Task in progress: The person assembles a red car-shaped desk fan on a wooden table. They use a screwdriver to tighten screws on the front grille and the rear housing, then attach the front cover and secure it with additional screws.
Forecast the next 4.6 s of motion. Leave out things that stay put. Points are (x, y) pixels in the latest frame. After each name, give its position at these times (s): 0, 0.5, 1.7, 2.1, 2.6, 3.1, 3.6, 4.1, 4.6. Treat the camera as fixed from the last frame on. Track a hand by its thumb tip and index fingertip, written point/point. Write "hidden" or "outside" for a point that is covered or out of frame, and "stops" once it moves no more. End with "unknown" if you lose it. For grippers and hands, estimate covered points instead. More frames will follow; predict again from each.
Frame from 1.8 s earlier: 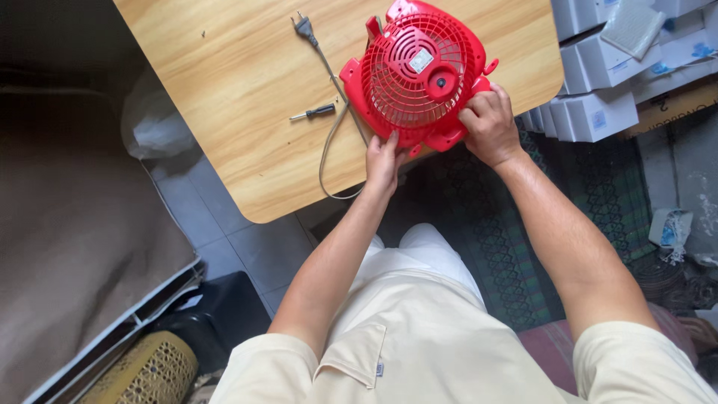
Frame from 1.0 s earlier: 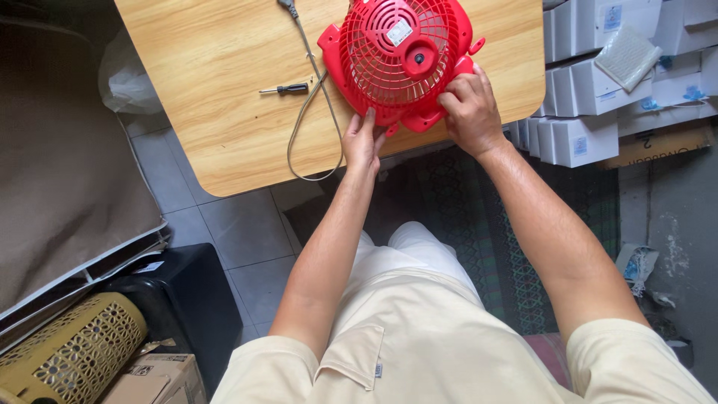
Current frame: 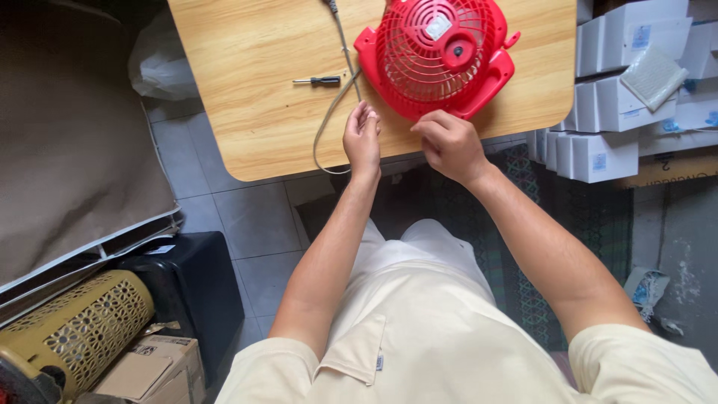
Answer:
red plastic desk fan: (433, 49) (444, 49) (437, 49) (441, 50) (442, 42) (443, 30) (444, 33) (405, 43) (394, 41)
small metal screw: (343, 72) hidden (500, 116) (489, 88) (495, 4) outside outside outside outside
left hand: (371, 114)/(365, 101) (300, 89)/(300, 74) (381, 24)/outside (396, 17)/(384, 12) (395, 74)/(374, 75) (402, 25)/outside (384, 40)/(381, 27) (354, 56)/(347, 41) (351, 51)/(347, 34)
right hand: (426, 135)/(416, 127) (351, 78)/(348, 75) (512, 115)/(520, 114) (500, 90)/(504, 84) (506, 1)/outside outside outside outside outside

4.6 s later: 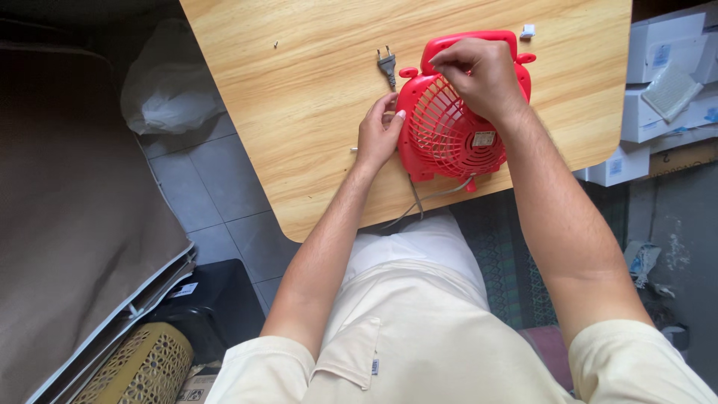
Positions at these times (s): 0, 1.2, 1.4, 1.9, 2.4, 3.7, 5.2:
small black-handled screwdriver: (355, 149) (355, 149) (355, 149) (355, 149) (355, 149) (432, 79) (412, 85)
small metal screw: (432, 64) (406, 71) (406, 74) (409, 71) hidden hidden hidden
left hand: (403, 111)/(396, 91) (400, 80)/(404, 70) (402, 82)/(405, 71) (399, 82)/(401, 71) (354, 113)/(354, 103) (404, 79)/(404, 63) (405, 81)/(402, 63)
right hand: (439, 63)/(436, 58) (411, 75)/(411, 66) (411, 76)/(411, 68) (415, 75)/(411, 66) (400, 102)/(392, 95) (433, 86)/(439, 77) (399, 85)/(418, 80)

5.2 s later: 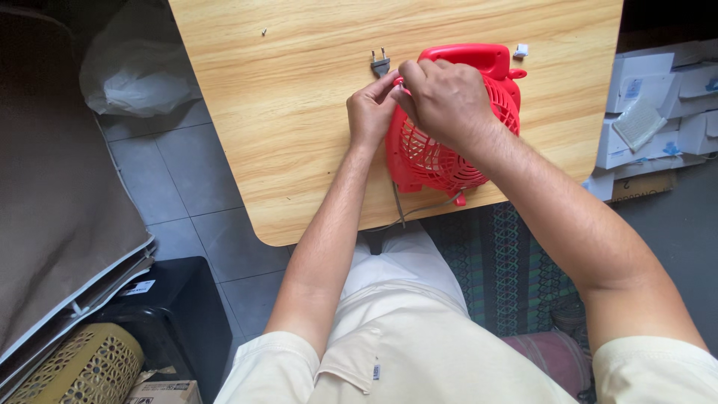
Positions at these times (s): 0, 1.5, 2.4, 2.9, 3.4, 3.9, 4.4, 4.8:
small black-handled screwdriver: (407, 91) (410, 90) (414, 97) (422, 91) (419, 93) (411, 90) (417, 91) (421, 102)
left hand: (401, 86)/(399, 67) (400, 88)/(399, 69) (399, 87)/(400, 71) (400, 87)/(399, 71) (400, 88)/(400, 71) (401, 91)/(398, 70) (397, 96)/(395, 77) (392, 103)/(388, 86)
right hand: (398, 90)/(419, 87) (405, 96)/(420, 88) (408, 104)/(412, 88) (420, 94)/(425, 83) (416, 96)/(423, 86) (414, 97)/(412, 82) (411, 90)/(425, 87) (428, 120)/(434, 109)

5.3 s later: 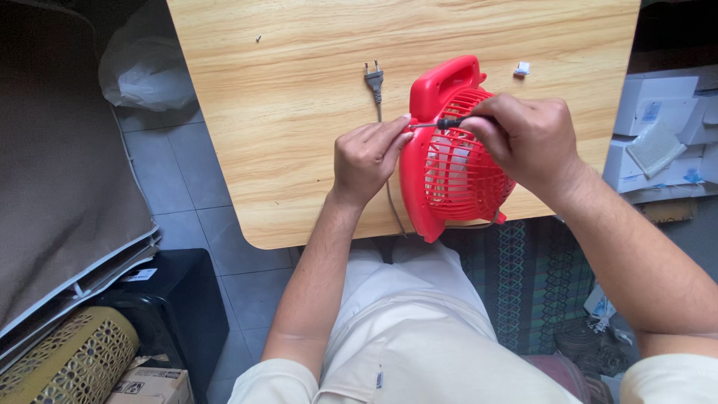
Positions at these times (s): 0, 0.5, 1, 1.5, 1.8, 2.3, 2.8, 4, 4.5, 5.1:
red plastic desk fan: (451, 155) (464, 154) (468, 158) (467, 156) (468, 156) (465, 155) (457, 151) (421, 149) (421, 149) (429, 149)
small black-handled screwdriver: (442, 123) (466, 125) (464, 122) (464, 126) (460, 121) (447, 117) (450, 107) (270, 54) (539, 81) (495, 93)
small metal screw: (258, 38) (258, 38) (258, 38) (258, 38) (258, 38) (258, 38) (258, 38) hidden (507, 85) hidden
left hand: (408, 132)/(408, 117) (428, 130)/(426, 116) (427, 136)/(427, 121) (428, 128)/(427, 114) (427, 130)/(425, 118) (421, 126)/(419, 113) (410, 120)/(407, 109) (281, 119)/(278, 99) (392, 58)/(400, 35) (455, 88)/(457, 77)
right hand: (463, 119)/(477, 112) (491, 115)/(499, 123) (500, 107)/(509, 111) (475, 135)/(486, 127) (472, 131)/(476, 118) (449, 114)/(460, 117) (460, 112)/(466, 98) (277, 59)/(280, 56) (506, 80)/(509, 81) (476, 93)/(480, 88)

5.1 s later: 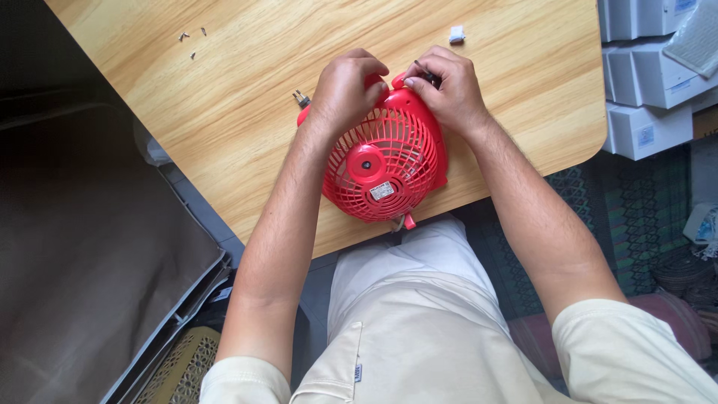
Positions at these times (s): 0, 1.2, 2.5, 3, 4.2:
small black-handled screwdriver: (429, 74) (430, 70) (404, 84) (372, 81) (349, 87)
left hand: (382, 86)/(383, 73) (377, 85)/(376, 71) (382, 85)/(383, 61) (365, 92)/(361, 69) (351, 90)/(351, 76)
right hand: (409, 82)/(410, 76) (440, 85)/(432, 56) (410, 81)/(413, 68) (378, 85)/(373, 64) (336, 92)/(339, 83)

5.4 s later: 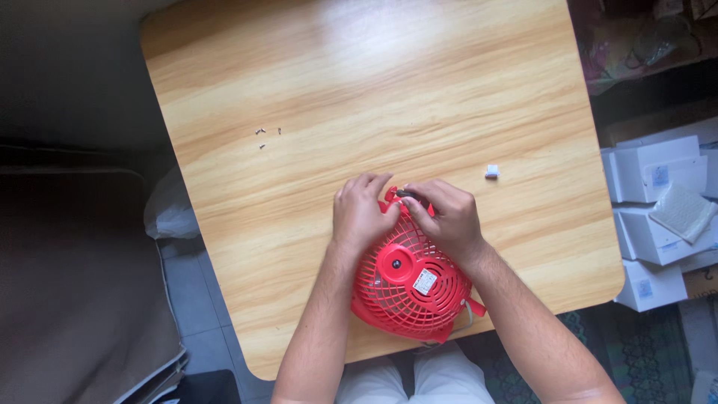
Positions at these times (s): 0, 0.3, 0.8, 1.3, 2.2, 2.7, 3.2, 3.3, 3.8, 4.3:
small black-handled screwdriver: (409, 195) (409, 199) (408, 208) (409, 205) (412, 209) (417, 207) (409, 210) (412, 214) (411, 207) (407, 202)
left hand: (396, 199)/(388, 175) (385, 203)/(377, 190) (388, 215)/(386, 198) (391, 215)/(390, 200) stops
right hand: (407, 200)/(408, 187) (404, 202)/(407, 191) (408, 212)/(423, 212) (412, 209)/(412, 198) (420, 218)/(410, 206) (418, 213)/(407, 203) (416, 215)/(408, 204) (413, 222)/(405, 207) (404, 211)/(414, 203) (409, 219)/(416, 212)

